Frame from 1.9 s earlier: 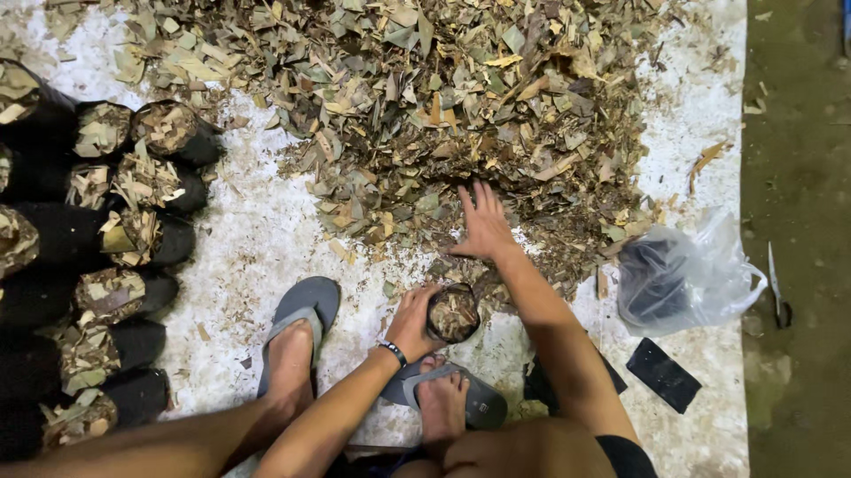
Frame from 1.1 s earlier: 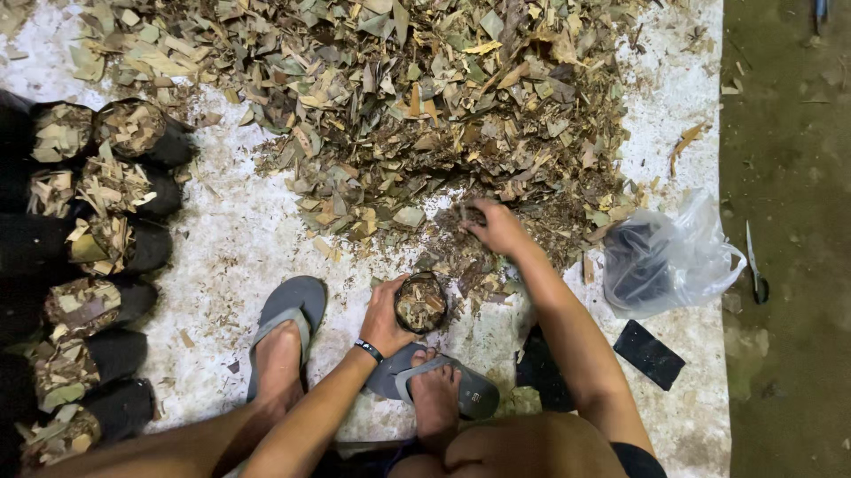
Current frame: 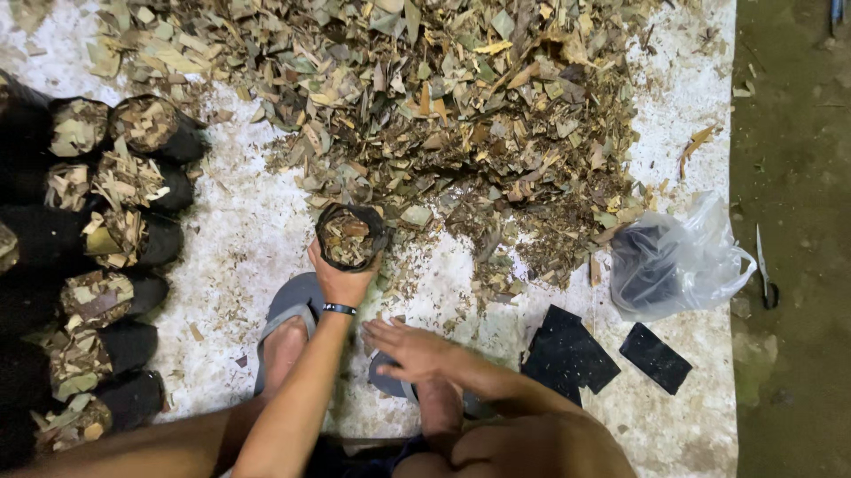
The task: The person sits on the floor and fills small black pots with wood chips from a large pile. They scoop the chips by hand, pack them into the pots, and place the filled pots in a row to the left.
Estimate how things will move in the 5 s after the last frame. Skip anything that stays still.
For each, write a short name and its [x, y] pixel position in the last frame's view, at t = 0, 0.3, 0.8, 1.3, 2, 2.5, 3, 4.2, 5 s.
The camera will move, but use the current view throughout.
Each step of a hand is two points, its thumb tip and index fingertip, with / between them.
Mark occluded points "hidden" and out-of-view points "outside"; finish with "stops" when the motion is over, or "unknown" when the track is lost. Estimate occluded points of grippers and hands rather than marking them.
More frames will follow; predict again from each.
small black plastic pot: [351, 238] [362, 243] [387, 256] [389, 255] [426, 277] [431, 270] [429, 276] [435, 274] [424, 274]
left hand: [380, 254]/[331, 227] [386, 261]/[344, 230] [406, 278]/[365, 238] [408, 278]/[366, 239] [436, 306]/[405, 255] [435, 299]/[409, 249] [439, 309]/[407, 251] [415, 274]/[401, 277] [409, 261]/[407, 255]
right hand: [372, 371]/[355, 330] [444, 253]/[454, 210] [478, 337]/[484, 337] [473, 267]/[469, 258] [447, 227]/[480, 180] [476, 226]/[471, 206] [488, 229]/[502, 191] [477, 239]/[480, 220] [434, 295]/[416, 254]

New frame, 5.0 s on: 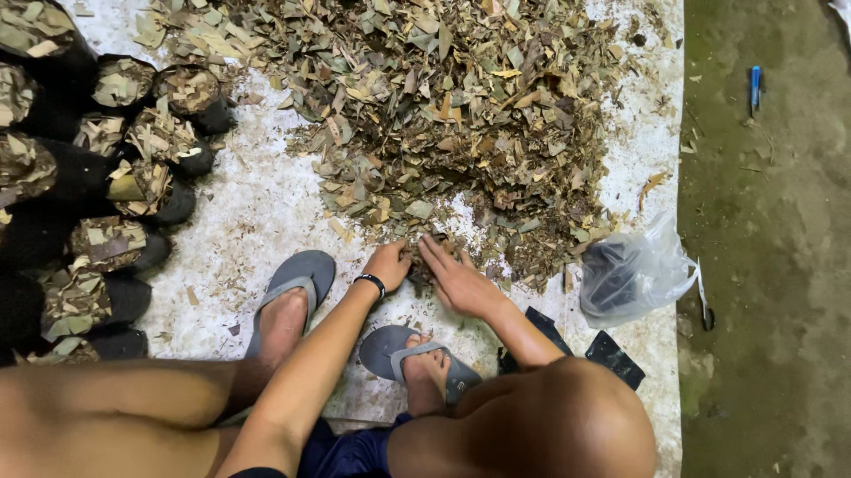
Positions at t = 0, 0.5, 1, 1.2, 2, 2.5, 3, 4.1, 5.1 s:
left hand: [409, 256]/[406, 251] [411, 253]/[410, 251] [413, 256]/[411, 256] [418, 257]/[411, 255] [418, 244]/[417, 242] [421, 245]/[420, 227] [420, 247]/[424, 233] [423, 246]/[428, 238] [420, 247]/[426, 245]
right hand: [434, 282]/[422, 243] [437, 281]/[423, 266] [429, 280]/[425, 269] [441, 288]/[427, 265] [420, 292]/[424, 256] [433, 279]/[428, 257] [442, 272]/[447, 251] [435, 267]/[437, 241] [421, 273]/[431, 242]

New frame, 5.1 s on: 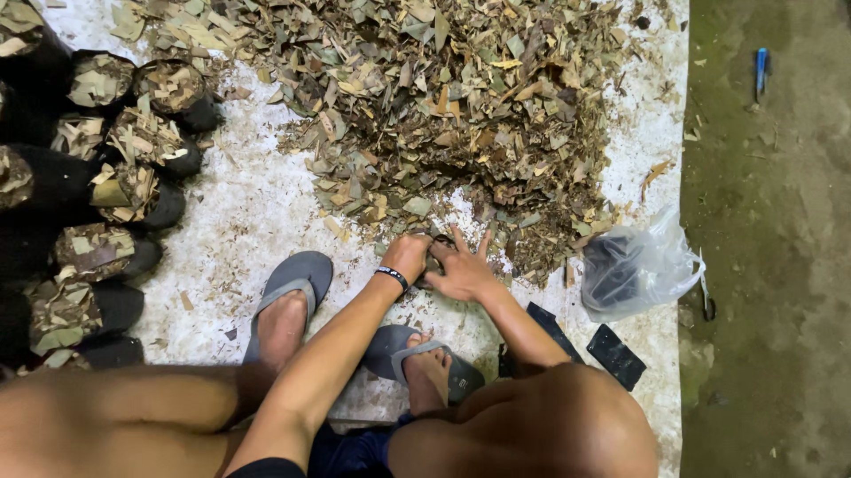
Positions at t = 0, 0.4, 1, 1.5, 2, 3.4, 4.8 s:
small black plastic pot: [433, 260] [434, 265] [450, 270] [451, 279] [452, 283] [443, 276] [446, 274]
left hand: [422, 248]/[427, 245] [422, 253]/[423, 236] [438, 282]/[422, 271] [434, 258]/[420, 263] [458, 257]/[466, 254] [431, 282]/[421, 270] [433, 254]/[429, 248]
right hand: [425, 274]/[433, 242] [451, 267]/[441, 248] [478, 270]/[475, 249] [453, 317]/[466, 284] [439, 308]/[467, 270] [443, 301]/[450, 266] [454, 301]/[458, 277]

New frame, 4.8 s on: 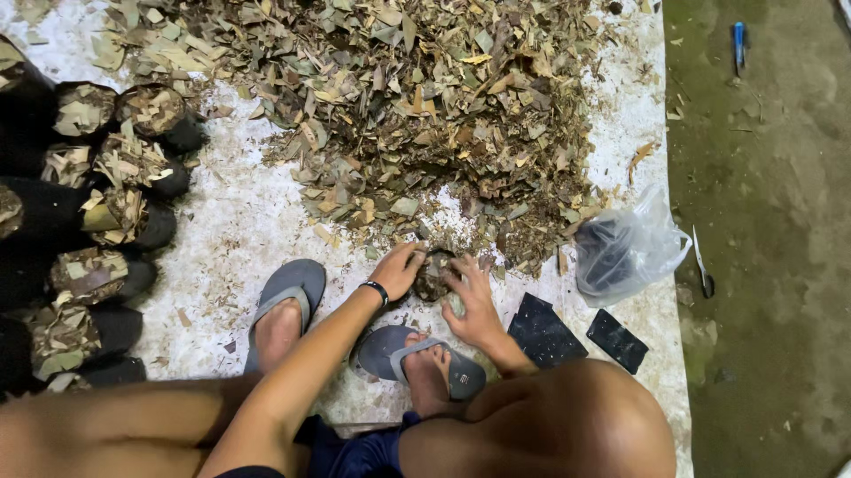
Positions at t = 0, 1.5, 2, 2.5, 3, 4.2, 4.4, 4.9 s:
small black plastic pot: [436, 274] [448, 276] [436, 279] [440, 277] [437, 274] [407, 279] [411, 277] [415, 276]
left hand: [423, 254]/[419, 249] [443, 257]/[450, 252] [441, 248]/[439, 245] [423, 269]/[418, 254] [423, 314]/[426, 238] [420, 306]/[393, 253] stops
right hand: [445, 300]/[447, 276] [430, 298]/[452, 263] [437, 284]/[441, 265] [451, 291]/[460, 276] [460, 273]/[462, 272] [435, 236]/[452, 206] [439, 221]/[453, 184] [447, 233]/[432, 215]

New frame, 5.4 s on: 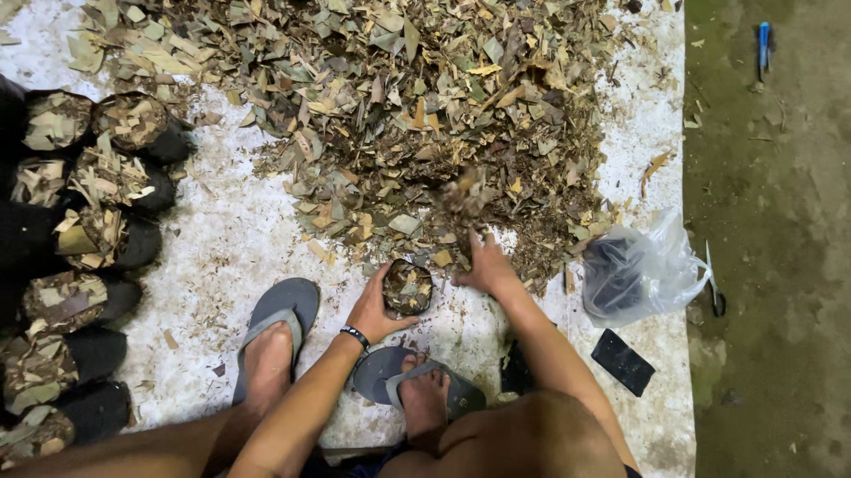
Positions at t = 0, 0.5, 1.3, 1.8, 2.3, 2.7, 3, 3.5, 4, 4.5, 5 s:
handful of wood chips: hidden hidden hidden hidden [442, 241] [453, 260] [445, 256] hidden hidden hidden hidden
left hand: [416, 322]/[387, 261] [416, 321]/[384, 260] [398, 293]/[371, 254] [391, 295]/[370, 257] [382, 274]/[377, 252] [396, 259]/[397, 249] [398, 258]/[395, 250] [397, 265]/[399, 250] [394, 260]/[403, 246] stops
right hand: [456, 284]/[469, 225] [459, 258]/[458, 229] [450, 272]/[444, 236] [447, 234]/[445, 218] [456, 259]/[429, 239] [457, 263]/[453, 247] [450, 259]/[444, 237] [428, 296]/[407, 266] [421, 290]/[406, 270] [428, 306]/[419, 280] [393, 318]/[406, 264]

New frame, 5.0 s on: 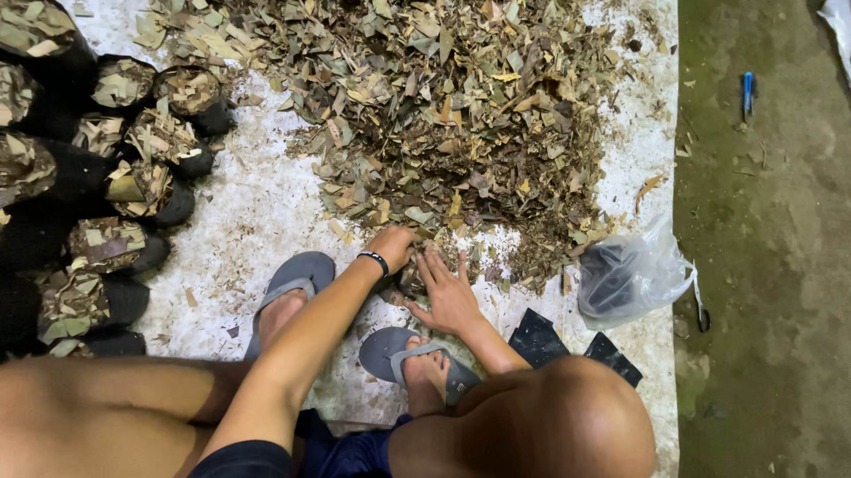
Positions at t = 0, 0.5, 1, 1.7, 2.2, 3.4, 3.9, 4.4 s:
left hand: [411, 250]/[420, 240] [417, 250]/[420, 247] [422, 247]/[422, 240] [420, 247]/[422, 240] [411, 251]/[416, 240] [421, 256]/[422, 252] [411, 253]/[418, 244] [412, 259]/[391, 279]
right hand: [408, 302]/[425, 253] [403, 299]/[426, 255] [414, 297]/[423, 260] [411, 292]/[422, 264] [447, 296]/[452, 279] [414, 303]/[428, 261] [449, 286]/[459, 265] [457, 269]/[455, 257]

